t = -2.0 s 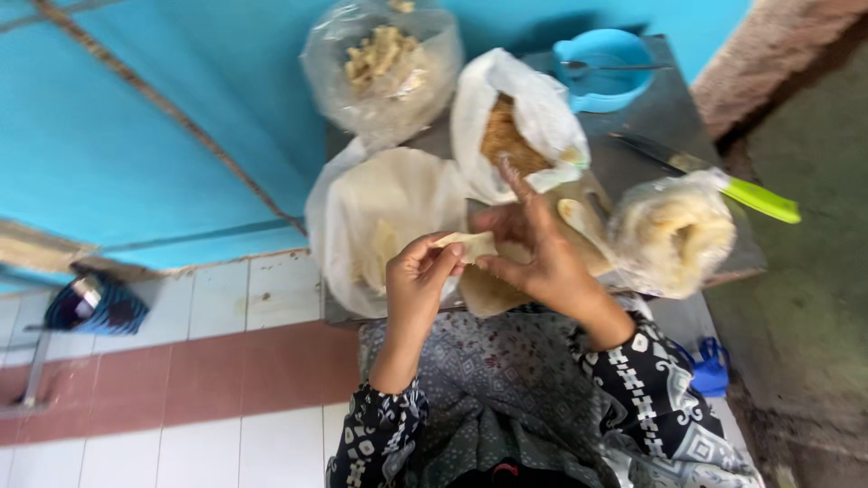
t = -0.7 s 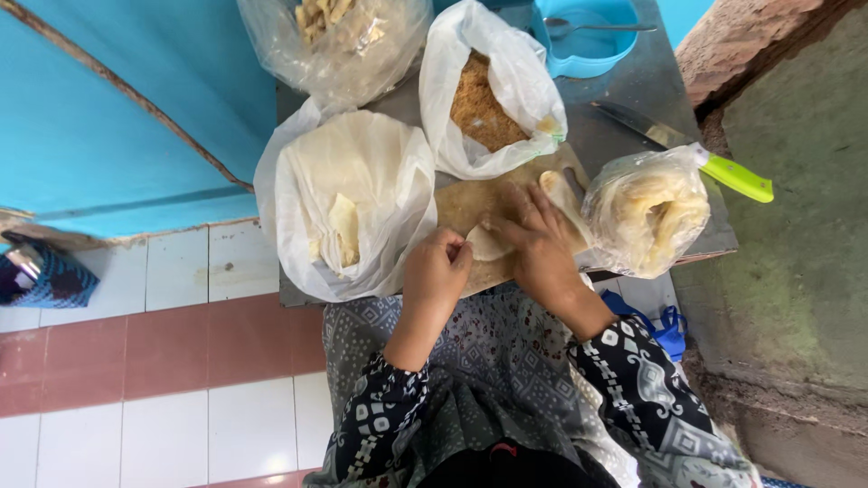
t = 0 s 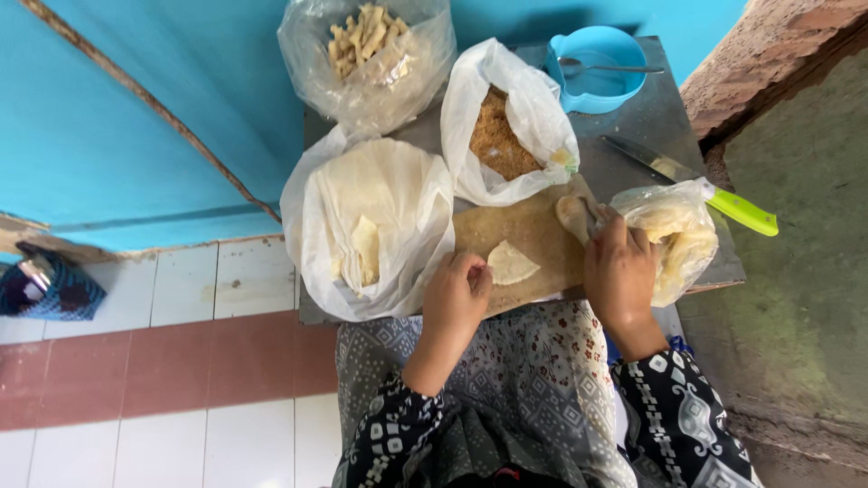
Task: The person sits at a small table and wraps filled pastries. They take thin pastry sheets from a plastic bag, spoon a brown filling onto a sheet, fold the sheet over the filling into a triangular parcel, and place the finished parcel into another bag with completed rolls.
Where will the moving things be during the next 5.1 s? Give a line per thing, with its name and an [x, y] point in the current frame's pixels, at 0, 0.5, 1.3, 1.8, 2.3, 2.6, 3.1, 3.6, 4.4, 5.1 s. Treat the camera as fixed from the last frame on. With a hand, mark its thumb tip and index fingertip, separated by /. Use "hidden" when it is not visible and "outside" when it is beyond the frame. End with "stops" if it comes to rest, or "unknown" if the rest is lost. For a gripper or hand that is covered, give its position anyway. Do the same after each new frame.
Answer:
white plastic spoon: [578, 221] [511, 135] [534, 262] [518, 272] [568, 222] stops
left hand: [488, 268]/[481, 269] [486, 266]/[483, 262] [488, 270]/[482, 266] [492, 267]/[490, 264] [499, 277]/[500, 264] [496, 278]/[499, 262] [498, 278]/[501, 264] [496, 277]/[496, 259] [497, 282]/[506, 267] [495, 282]/[505, 267]
right hand: [597, 240]/[606, 211] [530, 138]/[533, 99] [566, 262]/[589, 234] [538, 328]/[523, 307] [571, 258]/[548, 228] [534, 276]/[499, 244] [535, 266]/[562, 214] [515, 266]/[529, 206] [524, 264]/[553, 206] [521, 267]/[555, 212]

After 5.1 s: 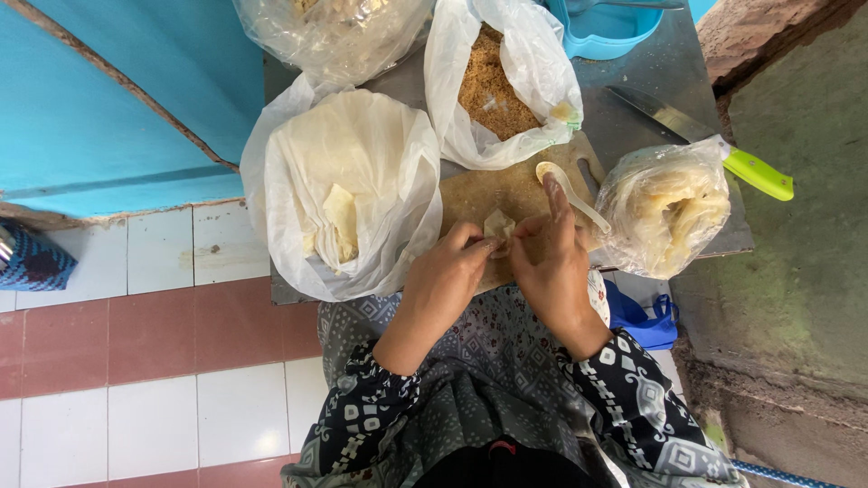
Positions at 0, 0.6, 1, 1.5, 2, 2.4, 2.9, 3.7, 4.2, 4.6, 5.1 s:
thin pastry sheet: [498, 232] [495, 229] [497, 227] [499, 231] [495, 224] [499, 227] [485, 214] [462, 192] hidden hidden hidden
thin pastry sheet: hidden hidden hidden hidden hidden hidden hidden hidden hidden [316, 217] [445, 256]
left hand: [485, 258]/[498, 241] [485, 260]/[494, 245] [496, 257]/[495, 243] [493, 240]/[487, 235] [491, 227]/[478, 225] [478, 245]/[486, 223] [483, 247]/[485, 203] [265, 266]/[227, 237] [314, 242]/[303, 224] [334, 234]/[305, 203] [408, 245]/[423, 233]
right hand: [515, 241]/[554, 178] [521, 268]/[500, 231] [514, 235]/[545, 185] [506, 232]/[523, 178] [502, 231]/[522, 178] [502, 237]/[508, 185] [517, 247]/[522, 204] [474, 185]/[471, 131] [337, 58]/outside [323, 209]/[264, 146] [471, 247]/[482, 168]

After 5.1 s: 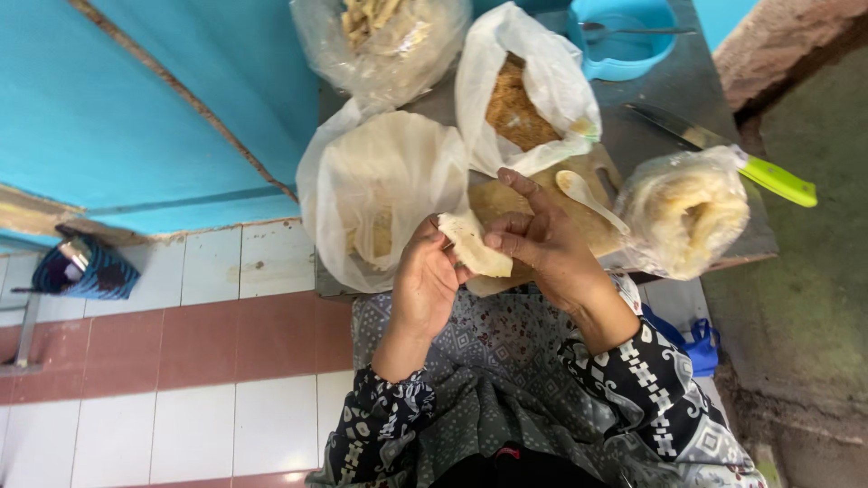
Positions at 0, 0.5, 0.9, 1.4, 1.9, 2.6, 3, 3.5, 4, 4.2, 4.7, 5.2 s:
white plastic spoon: [589, 199] [589, 199] [589, 199] [589, 199] [589, 199] [589, 199] [585, 186] [527, 105] [559, 135] [557, 205] [517, 243] [590, 179]
thin pastry sheet: [473, 245] [551, 237] [537, 240] [530, 245] [514, 241] [512, 240] [526, 237] [520, 234] [520, 233] [520, 239] [525, 236] [527, 237]
left hand: [441, 234]/[454, 225] [531, 244]/[526, 247] [508, 243]/[507, 234] [518, 223]/[511, 216] [489, 239]/[479, 226] [487, 235]/[481, 225] [498, 233]/[492, 229] [491, 227]/[486, 221] [489, 231]/[483, 215] [488, 234]/[482, 214] [489, 235]/[481, 212] [503, 238]/[500, 213]
right hand: [497, 237]/[507, 171] [608, 220]/[634, 165] [696, 248]/[677, 218] [729, 245]/[725, 226] [557, 248]/[528, 215] [552, 244]/[523, 204] [606, 216]/[627, 162] [554, 112]/[568, 53] [606, 144]/[634, 107] [603, 207]/[628, 165] [550, 303]/[523, 261] [611, 209]/[647, 166]

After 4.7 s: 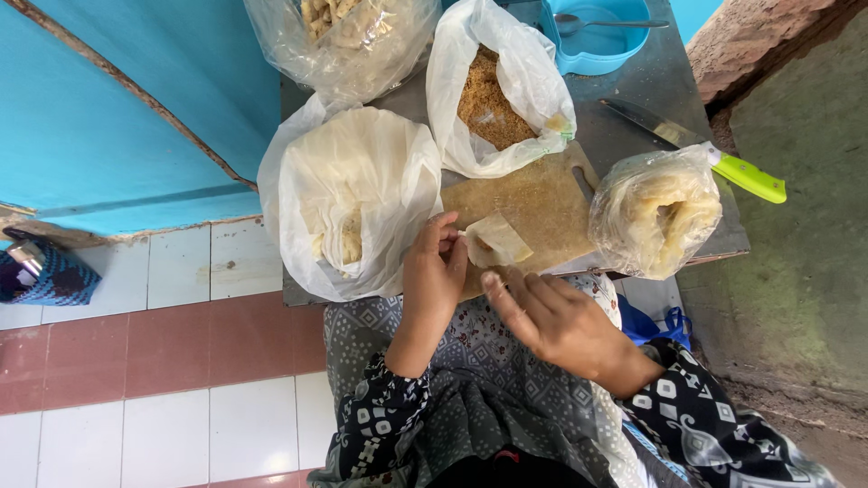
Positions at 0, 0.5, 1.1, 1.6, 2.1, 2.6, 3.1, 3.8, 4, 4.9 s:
white plastic spoon: [486, 258] [560, 190] [564, 184] stops
left hand: [462, 239]/[454, 215] [477, 242]/[473, 217] [478, 250]/[478, 225] [480, 249]/[481, 239] [478, 250]/[484, 239] [480, 248]/[479, 234] [479, 251]/[480, 235] [479, 252]/[483, 236] [476, 253]/[477, 245] [482, 247]/[476, 236]
right hand: [525, 312]/[495, 271] [586, 211]/[622, 168] [524, 249]/[552, 180] [518, 232]/[533, 170] [546, 228]/[556, 181] [508, 252]/[519, 203] [510, 245]/[529, 199] [508, 258]/[514, 215] [513, 272]/[498, 228] [495, 244]/[521, 188]

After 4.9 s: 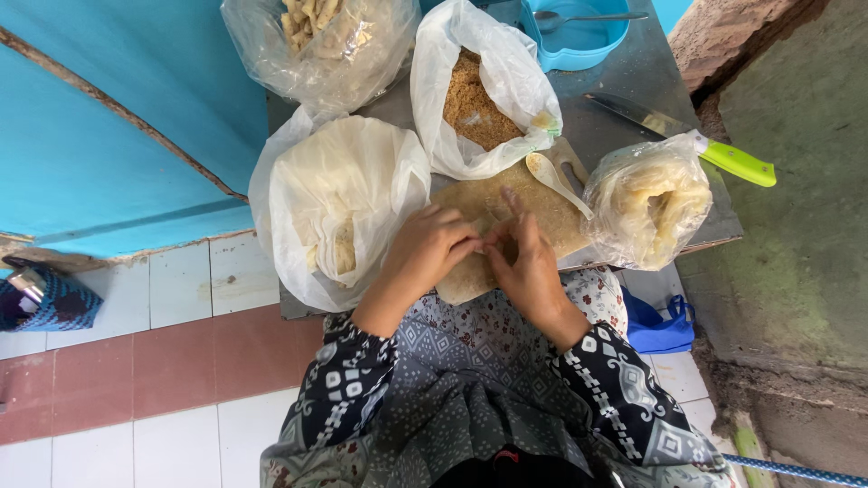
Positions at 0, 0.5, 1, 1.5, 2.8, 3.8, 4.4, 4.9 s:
left hand: [475, 248]/[469, 238] [473, 230]/[466, 228] [464, 244]/[471, 225] [475, 250]/[471, 207] [302, 250]/[262, 226] [247, 179]/[235, 150] [242, 175]/[234, 143] [316, 203]/[262, 142]
right hand: [488, 245]/[510, 188] [489, 236]/[514, 175] [492, 240]/[495, 193] [492, 239]/[500, 191] [327, 51]/[301, 4] [347, 255]/[300, 234] [336, 149]/[334, 146] [357, 143]/[362, 115]

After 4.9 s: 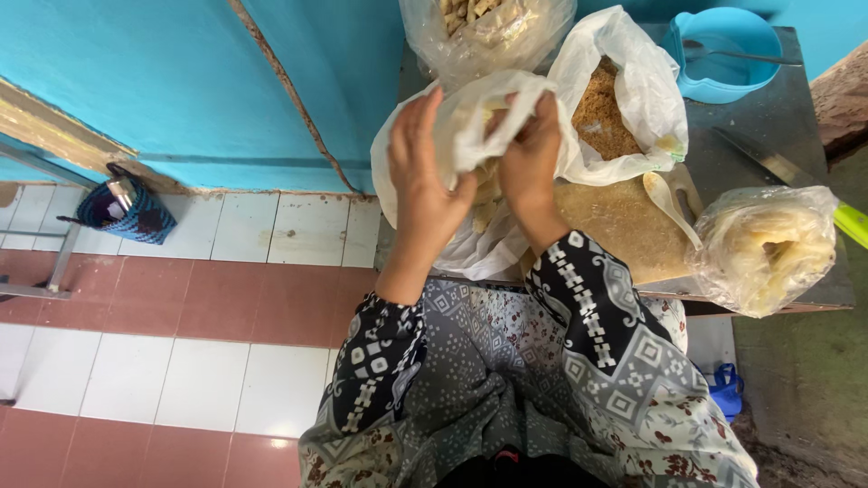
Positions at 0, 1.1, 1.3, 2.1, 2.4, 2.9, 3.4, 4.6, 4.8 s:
stack of pastry sheets: hidden hidden [497, 232] [514, 211] [501, 213] [507, 221] [514, 210] [537, 218] [507, 211]
torn pastry sheet: hidden hidden hidden hidden hidden [546, 166] hidden [608, 220] [608, 220]
thin pastry sheet: hidden hidden hidden hidden hidden hidden hidden [618, 187] [647, 169]
left hand: [452, 167]/[438, 97] [489, 240]/[505, 213] [458, 254]/[471, 240] [493, 205]/[489, 216] [483, 212]/[473, 202] [473, 199]/[477, 185] [508, 218]/[516, 204] [527, 219]/[523, 210] [493, 208]/[495, 197]
right hand: [497, 122]/[513, 96] [632, 172]/[658, 163] [521, 232]/[510, 217] [525, 190]/[537, 147] [519, 193]/[531, 153] [561, 192]/[581, 152] [529, 205]/[546, 153] [630, 195]/[653, 158] [622, 180]/[654, 145]

